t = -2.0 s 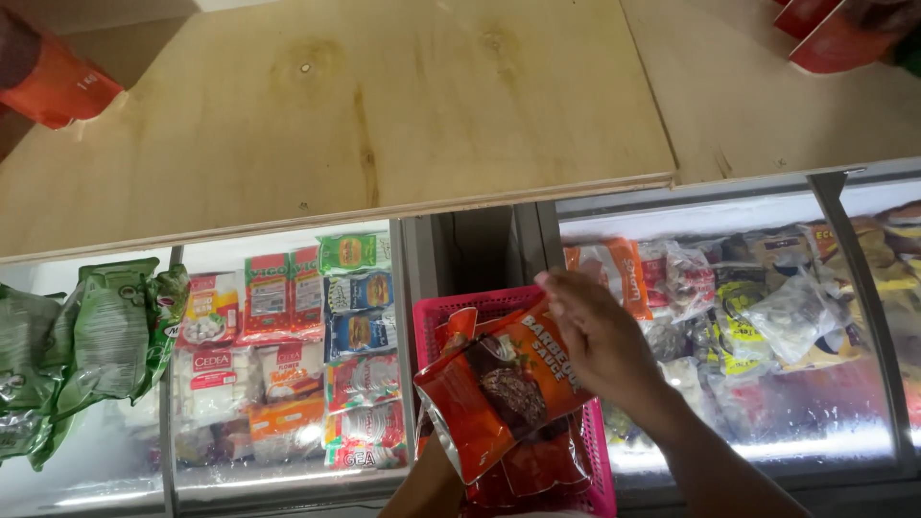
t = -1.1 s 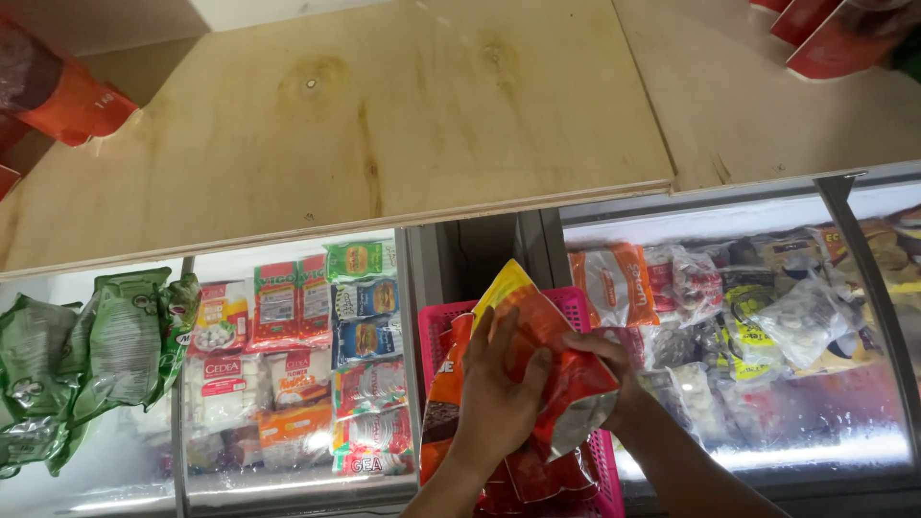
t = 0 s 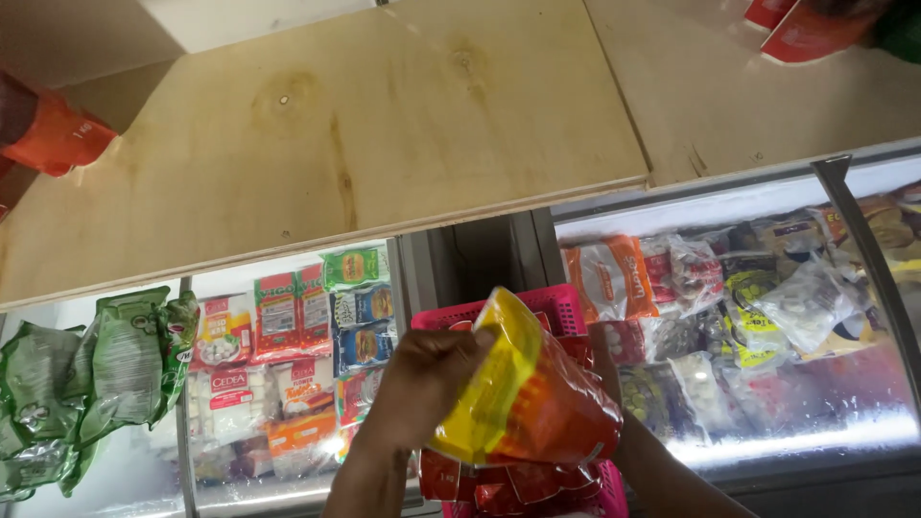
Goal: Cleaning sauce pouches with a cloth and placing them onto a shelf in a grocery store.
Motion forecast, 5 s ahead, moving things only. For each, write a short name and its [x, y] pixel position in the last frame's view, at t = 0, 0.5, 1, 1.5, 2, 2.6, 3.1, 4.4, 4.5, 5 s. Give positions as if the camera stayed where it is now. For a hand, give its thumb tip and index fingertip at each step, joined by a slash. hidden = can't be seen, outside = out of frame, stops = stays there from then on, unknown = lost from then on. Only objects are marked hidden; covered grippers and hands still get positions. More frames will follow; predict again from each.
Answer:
orange barbeque sauce pouch: [530, 396] [464, 362] [504, 409] [472, 374] [477, 371] [465, 368] [465, 372] [470, 353] [475, 354] [470, 345]
small pink cloth: hidden hidden [528, 336] [494, 434] [519, 359] hidden hidden hidden hidden hidden
left hand: [492, 342]/[503, 366] [428, 316]/[477, 279] [420, 318]/[502, 304] [448, 316]/[506, 304] [415, 319]/[507, 308] [390, 325]/[490, 294] [398, 318]/[504, 297] [394, 322]/[465, 289] [401, 314]/[473, 286] [389, 327]/[459, 286]
right hand: [614, 345]/[561, 352] [549, 363]/[528, 370] [544, 319]/[529, 303] [512, 435]/[506, 426] [530, 415]/[511, 400] [539, 481]/[536, 476] [553, 450]/[545, 440] [540, 421]/[542, 383] [532, 424]/[539, 389] [534, 417]/[523, 391]

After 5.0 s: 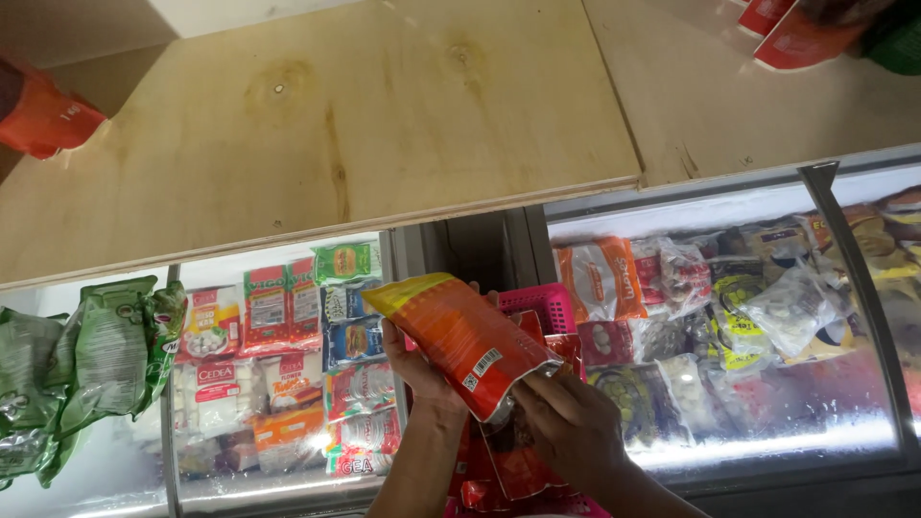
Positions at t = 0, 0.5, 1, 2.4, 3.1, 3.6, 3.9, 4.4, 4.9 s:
orange barbeque sauce pouch: [463, 340] [451, 337] [448, 336] [448, 335] [452, 348] [456, 344] [450, 345] [435, 347] [433, 372]
small pink cloth: hidden hidden hidden hidden hidden hidden hidden [551, 410] [557, 386]
left hand: [383, 321]/[453, 280] [375, 317]/[440, 276] [372, 322]/[434, 278] [365, 307]/[433, 259] [375, 315]/[451, 268] [379, 316]/[450, 267] [370, 318]/[441, 271] [346, 333]/[418, 265] [371, 416]/[417, 334]
right hand: [526, 412]/[516, 386] [527, 400]/[518, 373] [518, 410]/[501, 376] [527, 413]/[518, 370] [529, 414]/[518, 398] [535, 408]/[531, 389] [546, 398]/[559, 365] [553, 376]/[543, 356] [547, 361]/[512, 377]

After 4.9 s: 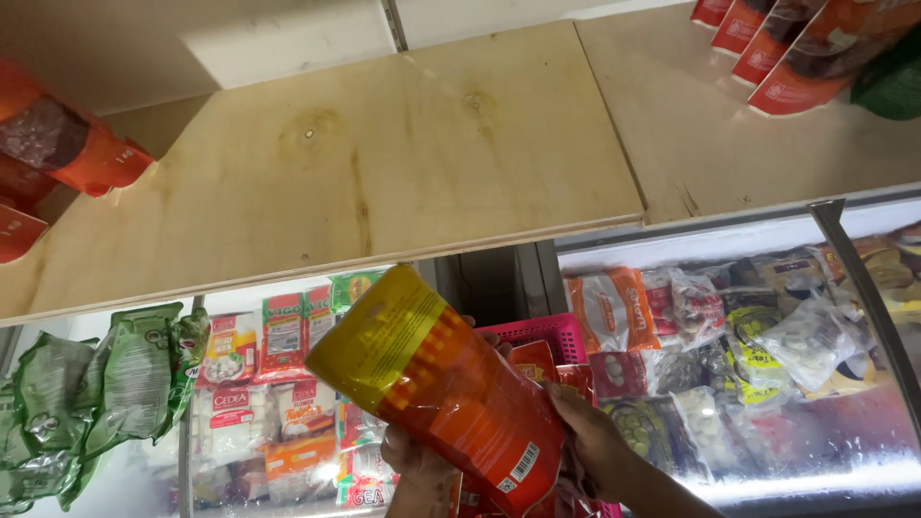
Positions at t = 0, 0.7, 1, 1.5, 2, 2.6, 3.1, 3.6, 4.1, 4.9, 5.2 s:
orange barbeque sauce pouch: [446, 391] [442, 226] [453, 87] [479, 62] [485, 57] [493, 57] [499, 88] [488, 88] [488, 90] [478, 91] [488, 82]
small pink cloth: [568, 407] [577, 363] [611, 268] [595, 208] [583, 181] [619, 132] [623, 117] [632, 40] [630, 135] [597, 162] [605, 133]
left hand: [387, 431]/[431, 354] [522, 249]/[330, 145] [537, 62]/outside outside outside [390, 33]/[411, 24] [387, 46]/[392, 58] [395, 85]/[403, 90] [399, 105]/[408, 91] [391, 110]/[401, 102] [400, 111]/[406, 107]
right hand: [558, 383]/[523, 399] [576, 273]/[537, 313] [584, 222]/[566, 180] [555, 156]/[542, 129] [556, 126]/[557, 129] [601, 40]/[582, 32] [597, 57]/[592, 59] outside [570, 99]/[565, 97] [561, 110]/[562, 108] [569, 91]/[571, 94]

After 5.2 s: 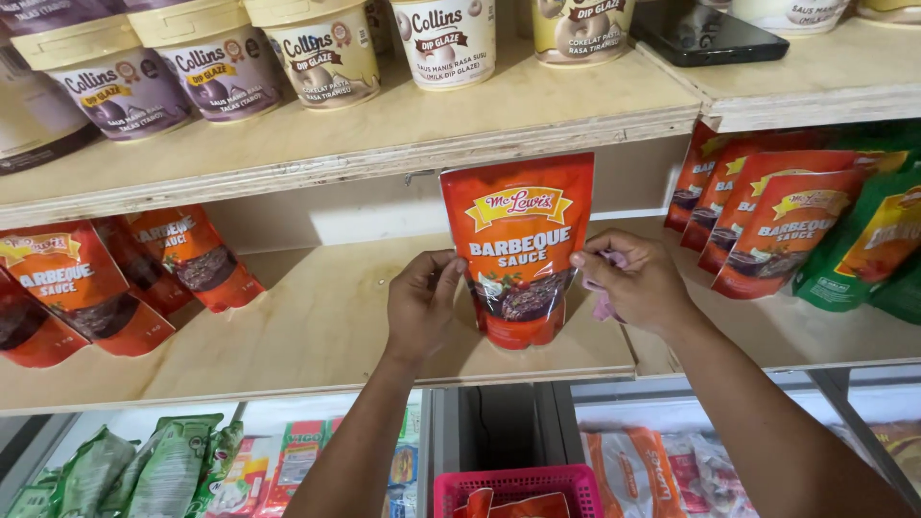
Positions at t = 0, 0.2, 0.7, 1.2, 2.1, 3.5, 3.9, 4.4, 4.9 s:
orange barbeque sauce pouch: [520, 250] [542, 242] [604, 217] [622, 199] [627, 187] [623, 183] [630, 179] [628, 196] [628, 196]
small pink cloth: [603, 291] [621, 289] [668, 267] [656, 231] hidden hidden hidden [625, 430] hidden
orange barbeque sauce pouch: [532, 508] [532, 508] [532, 508] [532, 508] [532, 508] [532, 508] [532, 508] [532, 508] outside
left hand: [458, 264]/[462, 262] [485, 256]/[485, 254] [556, 224]/[556, 223] [580, 198]/[578, 195] [589, 173]/[588, 166] [592, 212]/[592, 200] [625, 223]/[575, 197] [588, 408]/[580, 405] outside/[519, 517]
right hand: [576, 260]/[578, 262] [597, 248]/[597, 249] [656, 219]/[654, 220] [674, 189]/[670, 189] [641, 212]/[677, 188] [623, 239]/[649, 222] [631, 243]/[659, 213] [596, 423]/[602, 390] outside

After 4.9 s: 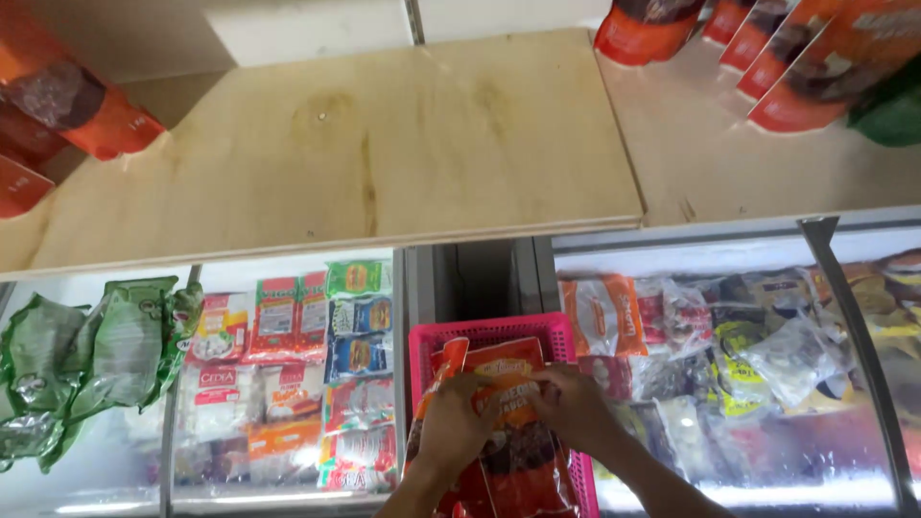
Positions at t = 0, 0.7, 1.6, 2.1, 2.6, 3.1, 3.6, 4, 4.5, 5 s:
small pink cloth: hidden hidden hidden hidden hidden [484, 436] [501, 348] [512, 291] [523, 291] [530, 285]
orange barbeque sauce pouch: [515, 420] [512, 418] [524, 409] [515, 391] [514, 366] [475, 353] [502, 370] [522, 400] [508, 396] [497, 391]
left hand: [498, 396]/[490, 384] [533, 463]/[480, 408] [494, 402]/[501, 401] [456, 360]/[464, 360] [442, 306]/[462, 295] [480, 373]/[509, 346] [501, 351]/[539, 350] [508, 355]/[538, 355] [510, 375]/[531, 371] [505, 366]/[528, 361]
right hand: [529, 395]/[533, 383] [536, 417]/[543, 409] [568, 392]/[552, 386] [594, 382]/[583, 367] [562, 382]/[562, 373] [470, 390]/[467, 366] [477, 492]/[448, 484] [513, 347]/[492, 311] [534, 326]/[516, 303] [533, 339]/[515, 312]

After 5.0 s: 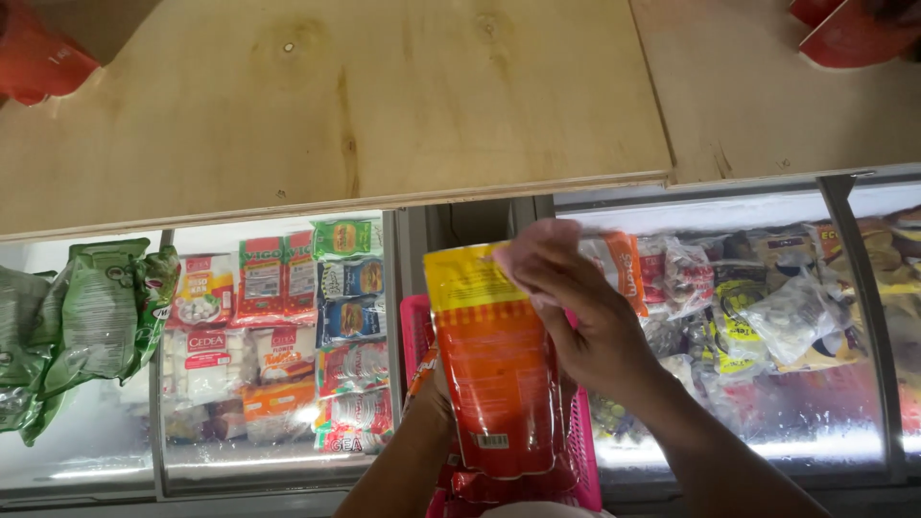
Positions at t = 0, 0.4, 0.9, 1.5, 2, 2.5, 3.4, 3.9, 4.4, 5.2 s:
small pink cloth: [538, 248] [515, 408] [483, 416] [536, 388] [484, 388] [514, 361] [524, 363] hidden hidden [477, 357]
orange barbeque sauce pouch: [498, 360] [517, 352] [514, 342] [472, 321] [524, 353] [492, 351] [475, 316] [483, 316] [565, 300] [525, 329]
left hand: [506, 332]/[530, 326] [492, 307]/[533, 306] [505, 312]/[534, 305] [450, 281]/[519, 281] [484, 308]/[525, 305] [489, 323]/[522, 322] [443, 282]/[510, 280] [431, 302]/[469, 292] [461, 250]/[496, 228] [472, 293]/[526, 282]
right hand: [540, 308]/[521, 279] [509, 467]/[489, 434] [516, 449]/[489, 425] [532, 446]/[509, 410] [496, 457]/[478, 432] [514, 400]/[500, 372] [513, 438]/[491, 409] [561, 330]/[509, 335] [579, 379]/[582, 354] [500, 447]/[468, 422]

